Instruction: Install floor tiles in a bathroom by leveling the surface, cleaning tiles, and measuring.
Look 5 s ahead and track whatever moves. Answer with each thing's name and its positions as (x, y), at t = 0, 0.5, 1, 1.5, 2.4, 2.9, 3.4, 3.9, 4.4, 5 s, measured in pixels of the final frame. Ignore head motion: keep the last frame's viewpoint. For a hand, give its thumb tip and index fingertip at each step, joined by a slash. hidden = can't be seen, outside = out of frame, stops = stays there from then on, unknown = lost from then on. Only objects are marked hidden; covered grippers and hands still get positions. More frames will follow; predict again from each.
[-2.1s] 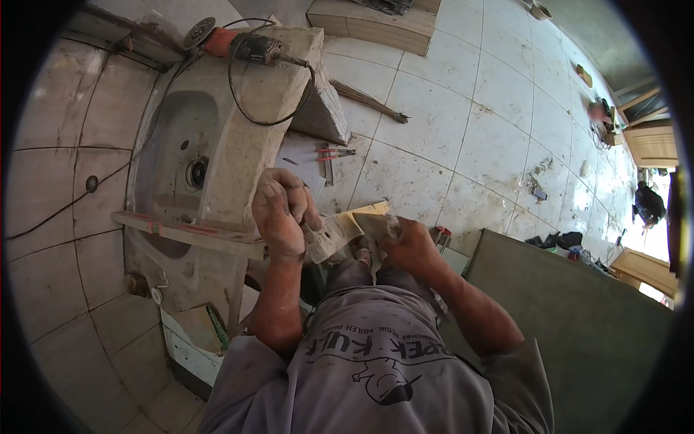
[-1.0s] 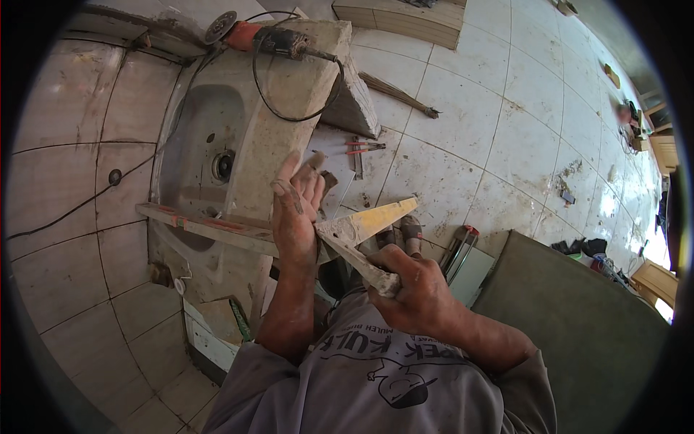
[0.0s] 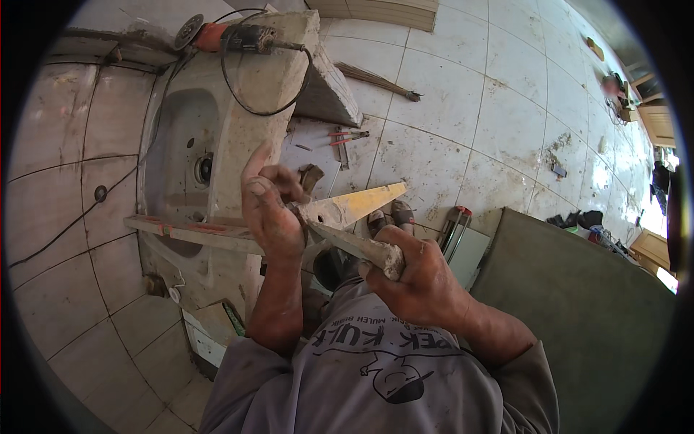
long yellow spirit level: (354, 204) (349, 209) (372, 205) (377, 204) (374, 167) (397, 154) (392, 174) (380, 175) (381, 174) (388, 175)
cement-crusted trowel: (358, 247) (381, 220) (367, 218) (390, 208) (414, 210) (387, 192) (396, 205) (402, 183) (400, 195) (404, 194)
left hand: (254, 186)/(265, 150) (261, 197)/(267, 156) (273, 217)/(275, 174) (234, 199)/(273, 181) (291, 162)/(274, 148) (327, 179)/(322, 163) (329, 207)/(318, 190) (292, 200)/(299, 195) (298, 206)/(303, 204) (291, 213)/(302, 212)
right hand: (370, 270)/(377, 254) (392, 241)/(399, 230) (373, 234)/(378, 219) (397, 221)/(396, 218) (419, 227)/(423, 218) (402, 225)/(404, 189) (405, 232)/(407, 203) (406, 197)/(409, 190) (410, 210)/(409, 195) (409, 206)/(410, 195)

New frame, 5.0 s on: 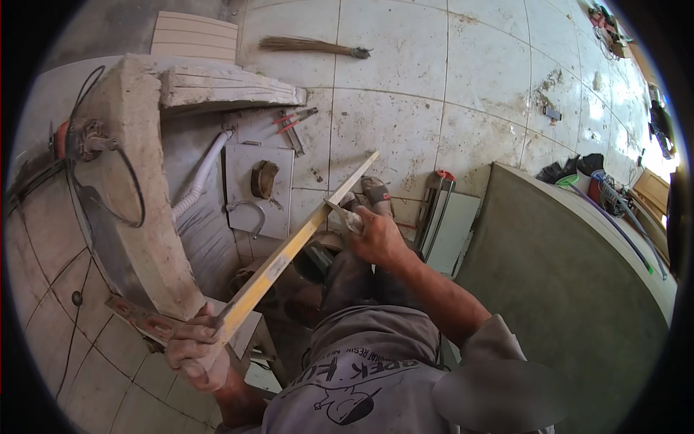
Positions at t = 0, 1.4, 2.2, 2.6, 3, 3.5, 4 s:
long yellow spirit level: (295, 243) (310, 214) (307, 225) (306, 230) (267, 335) (276, 375) (293, 396)
cement-crusted trowel: (346, 216) (356, 190) (366, 187) (384, 168) (426, 162) (150, 349) (169, 397)
left hand: (187, 371)/(202, 349) (165, 382)/(173, 368) unknown
right hand: (354, 233)/(355, 213) (358, 202)/(362, 191) (371, 192)/(373, 182) (389, 175)/(392, 173) (418, 171)/(430, 171) (160, 331)/(145, 303) (173, 387)/(171, 371)

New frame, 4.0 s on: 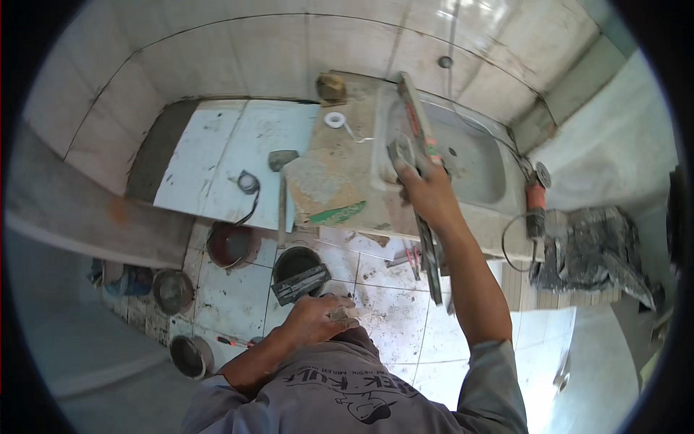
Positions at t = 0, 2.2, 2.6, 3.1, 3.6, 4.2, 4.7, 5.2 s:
long yellow spirit level: (347, 317) (196, 286) (194, 247) (191, 230) (206, 232) (207, 229) (208, 231) (192, 223)
cement-crusted trowel: (403, 155) (334, 146) stops
left hand: (351, 327)/(349, 304) (105, 237)/(111, 239) (128, 213)/(133, 214) (134, 206)/(137, 205) stops
right hand: (401, 168)/(403, 170) (330, 303)/(324, 300) (305, 279)/(302, 275) (287, 257)/(287, 255) (282, 249)/(283, 246) (284, 246)/(284, 243) (283, 245)/(284, 241) (281, 240)/(283, 237)

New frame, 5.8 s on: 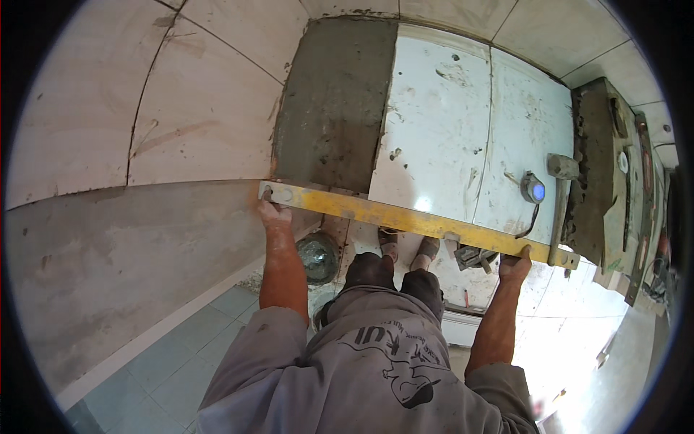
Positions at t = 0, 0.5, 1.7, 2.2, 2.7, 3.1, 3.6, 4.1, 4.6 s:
long yellow spirit level: (421, 224) (421, 222) (432, 230) (442, 234) (434, 229) (417, 227) (418, 226) (423, 228) (430, 230)

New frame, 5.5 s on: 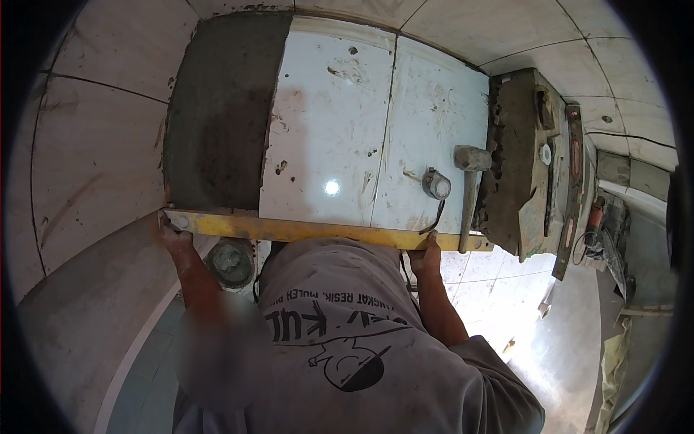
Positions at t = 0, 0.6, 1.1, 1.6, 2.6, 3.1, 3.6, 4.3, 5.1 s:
long yellow spirit level: (329, 232) (329, 233) (326, 234) (328, 234) (325, 236) (316, 231) (312, 221) (325, 233) (336, 232)
left hand: (163, 213)/(166, 206) (161, 214)/(164, 207) (160, 215)/(165, 206) (176, 217)/(168, 206) (163, 219)/(167, 210) (170, 216)/(176, 211) (159, 202)/(163, 195) (174, 215)/(169, 206) (177, 213)/(165, 204)
right hand: (434, 232)/(425, 228) (434, 233)/(423, 228) (400, 290)/(403, 284) (396, 274)/(399, 272) (398, 280)/(391, 263) unknown

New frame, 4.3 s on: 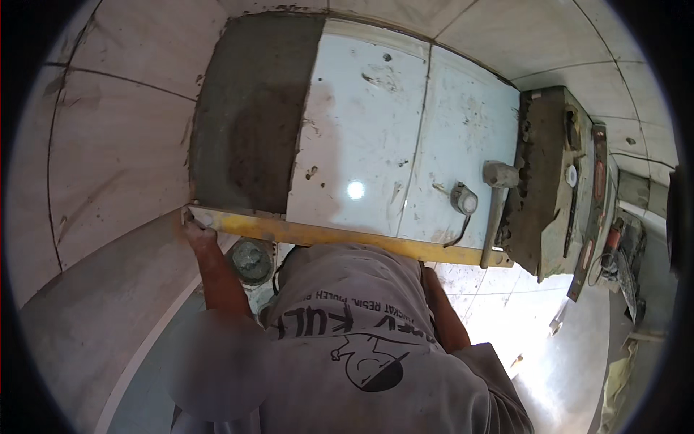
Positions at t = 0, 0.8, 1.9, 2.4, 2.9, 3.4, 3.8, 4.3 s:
left hand: (197, 212)/(192, 203) (200, 209)/(187, 200) (193, 211)/(200, 203) (203, 210)/(211, 203) (203, 209)/(212, 201) (202, 208)/(210, 200) (212, 206)/(219, 202) (224, 173)/(206, 163)
right hand: (407, 286)/(411, 270) (411, 263)/(414, 263) (438, 261)/(434, 256) (446, 251)/(437, 245) (446, 248)/(436, 244) (446, 245)/(433, 240) (448, 247)/(432, 250) (443, 252)/(430, 256)

